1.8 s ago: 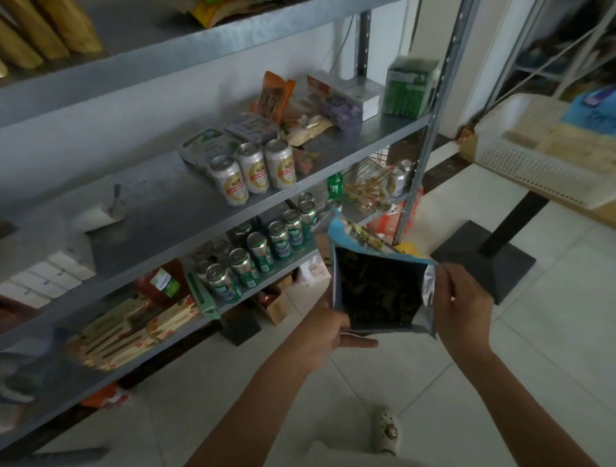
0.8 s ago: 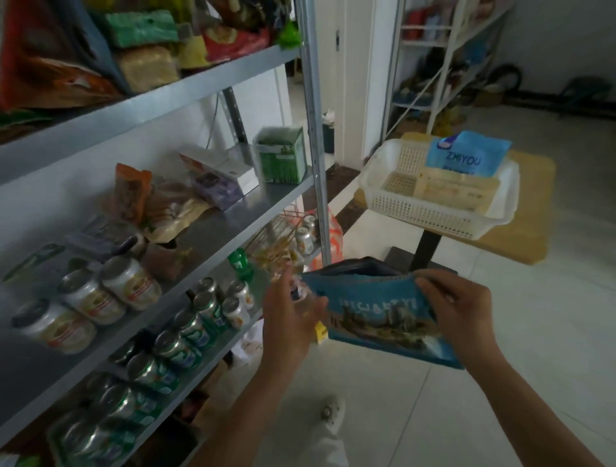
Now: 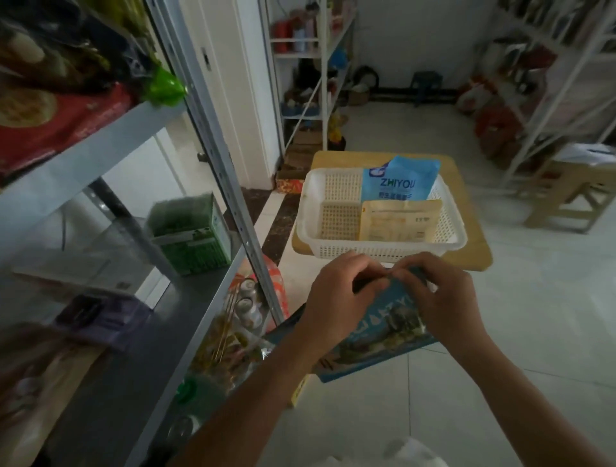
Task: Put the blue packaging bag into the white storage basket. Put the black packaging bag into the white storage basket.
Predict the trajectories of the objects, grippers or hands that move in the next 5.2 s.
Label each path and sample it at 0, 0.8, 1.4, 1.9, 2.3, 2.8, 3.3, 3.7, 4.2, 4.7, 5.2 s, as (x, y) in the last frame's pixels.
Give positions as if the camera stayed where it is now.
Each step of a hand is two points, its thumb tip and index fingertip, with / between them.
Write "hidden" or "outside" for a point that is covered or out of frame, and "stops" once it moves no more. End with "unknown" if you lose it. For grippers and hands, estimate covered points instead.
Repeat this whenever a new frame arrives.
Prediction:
teal-blue black fungus pouch: (371, 327) (405, 151) (403, 120) (396, 122) (397, 123) (397, 131) (393, 136) (386, 175) (383, 186) (399, 191) hidden
left hand: (388, 279)/(385, 273) (396, 151)/(393, 150) (386, 131)/(382, 130) (378, 130)/(376, 130) (385, 132)/(384, 129) (378, 136)/(375, 139) (366, 136)/(360, 141) (356, 189)/(351, 187) (351, 199)/(348, 199) (309, 222)/(282, 224) outside
right hand: (394, 272)/(394, 273) (416, 144)/(415, 146) (417, 123)/(418, 123) (412, 124)/(412, 133) (408, 125)/(408, 133) (415, 137)/(416, 143) (419, 142)/(419, 149) (406, 192)/(407, 190) (400, 195)/(398, 197) (334, 201)/(329, 187) outside/(100, 431)

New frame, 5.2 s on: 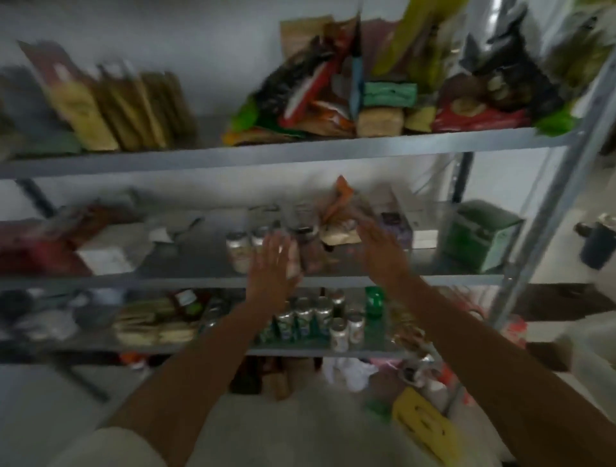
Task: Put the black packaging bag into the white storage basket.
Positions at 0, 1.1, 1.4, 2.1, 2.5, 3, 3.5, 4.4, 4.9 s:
black and green noodle bag: (279, 87) (282, 81) (263, 70) (163, 69) (138, 107) (193, 186) (242, 219) (490, 325) outside
left hand: (298, 281)/(281, 249) (235, 158)/(214, 153) (227, 141)/(202, 115) (191, 132)/(174, 110) (153, 155)/(154, 152) (197, 242)/(203, 228) (235, 258)/(241, 238) (517, 357)/(513, 341) outside
right hand: (354, 257)/(360, 241) (279, 90)/(277, 85) (258, 77)/(251, 63) (195, 99)/(194, 47) (165, 186)/(174, 155) (189, 241)/(206, 232) (246, 270)/(249, 262) (460, 397)/(508, 383) outside

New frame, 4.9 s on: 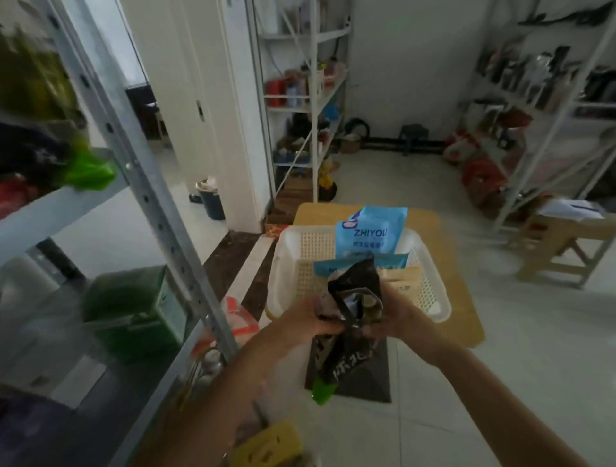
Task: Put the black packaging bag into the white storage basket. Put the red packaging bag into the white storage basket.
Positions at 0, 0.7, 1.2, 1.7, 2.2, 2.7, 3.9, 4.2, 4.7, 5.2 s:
black and green noodle bag: (348, 323) (356, 283) (369, 298) stops
left hand: (345, 326)/(351, 314) (344, 279)/(344, 268) (353, 304)/(349, 299) (166, 422)/(92, 406) unknown
right hand: (358, 337)/(353, 283) (366, 282)/(370, 270) (383, 303)/(384, 285) (250, 332)/(235, 286) unknown

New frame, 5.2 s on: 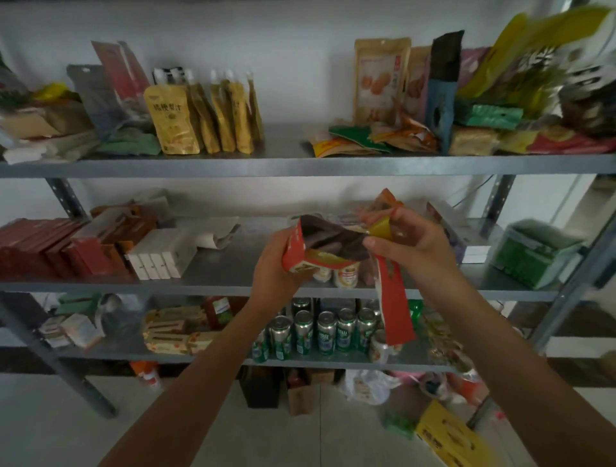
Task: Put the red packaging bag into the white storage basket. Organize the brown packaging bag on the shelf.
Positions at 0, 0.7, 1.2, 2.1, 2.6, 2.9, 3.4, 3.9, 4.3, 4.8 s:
red spice bag: (342, 248) (550, 275) outside outside outside outside outside outside hidden hidden
left hand: (323, 261)/(306, 232) (517, 317)/(536, 288) outside outside outside outside outside (477, 249)/(450, 216) (362, 189)/(326, 161) (335, 182)/(322, 143)
right hand: (364, 243)/(368, 226) (565, 320)/(552, 273) outside outside outside outside outside (535, 257)/(525, 247) (389, 177)/(389, 165) (342, 162)/(351, 141)

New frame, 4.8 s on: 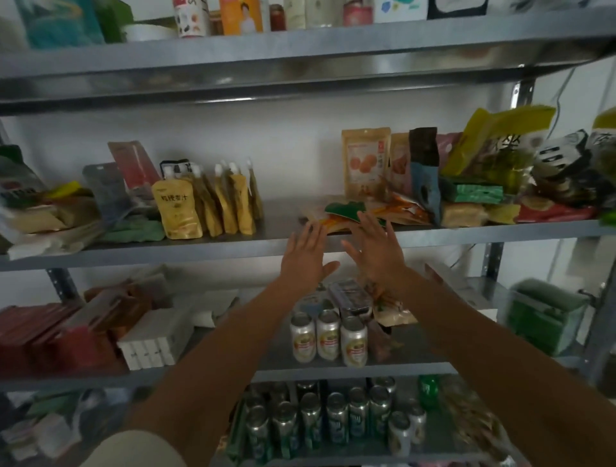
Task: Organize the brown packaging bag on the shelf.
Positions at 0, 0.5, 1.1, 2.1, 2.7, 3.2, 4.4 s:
brown hawthorn cake pouch with yellow stripe: (329, 221) (317, 217) (297, 221) (301, 232) (299, 241) (289, 267) (295, 254)
left hand: (337, 259)/(322, 222) (315, 250)/(326, 223) (308, 244)/(298, 215) (291, 265)/(291, 253) (281, 270)/(281, 260) (280, 277)/(282, 269) (309, 280)/(288, 246)
right hand: (343, 240)/(349, 220) (344, 223)/(345, 211) (342, 218)/(347, 220) (314, 234)/(313, 227) (289, 257)/(296, 244) (276, 284)/(284, 264) (314, 279)/(315, 291)

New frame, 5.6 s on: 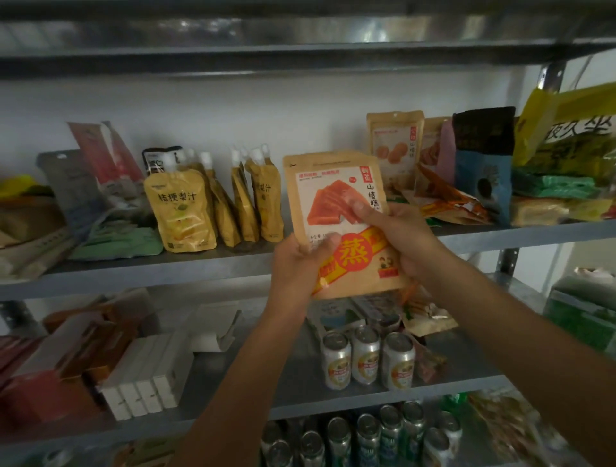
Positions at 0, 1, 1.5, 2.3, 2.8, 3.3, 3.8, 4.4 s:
brown hawthorn cake pouch with yellow stripe: (345, 223) (317, 225) (324, 224) stops
brown and green kraft pouch: (395, 211) (395, 211) (379, 211) (370, 186) (359, 214) (380, 201) (405, 297) (418, 353)
left hand: (331, 229)/(332, 228) (311, 271)/(309, 236) (311, 272)/(307, 239) (304, 275)/(305, 240) (305, 278)/(304, 242) (309, 288)/(305, 244) (376, 291)/(357, 281) (408, 340)/(400, 333)
right hand: (350, 204)/(352, 211) (310, 208)/(311, 200) (359, 230)/(370, 193) (384, 190)/(388, 196) (359, 226)/(368, 191) (407, 209)/(411, 219) (433, 341)/(430, 315) (444, 416)/(421, 393)

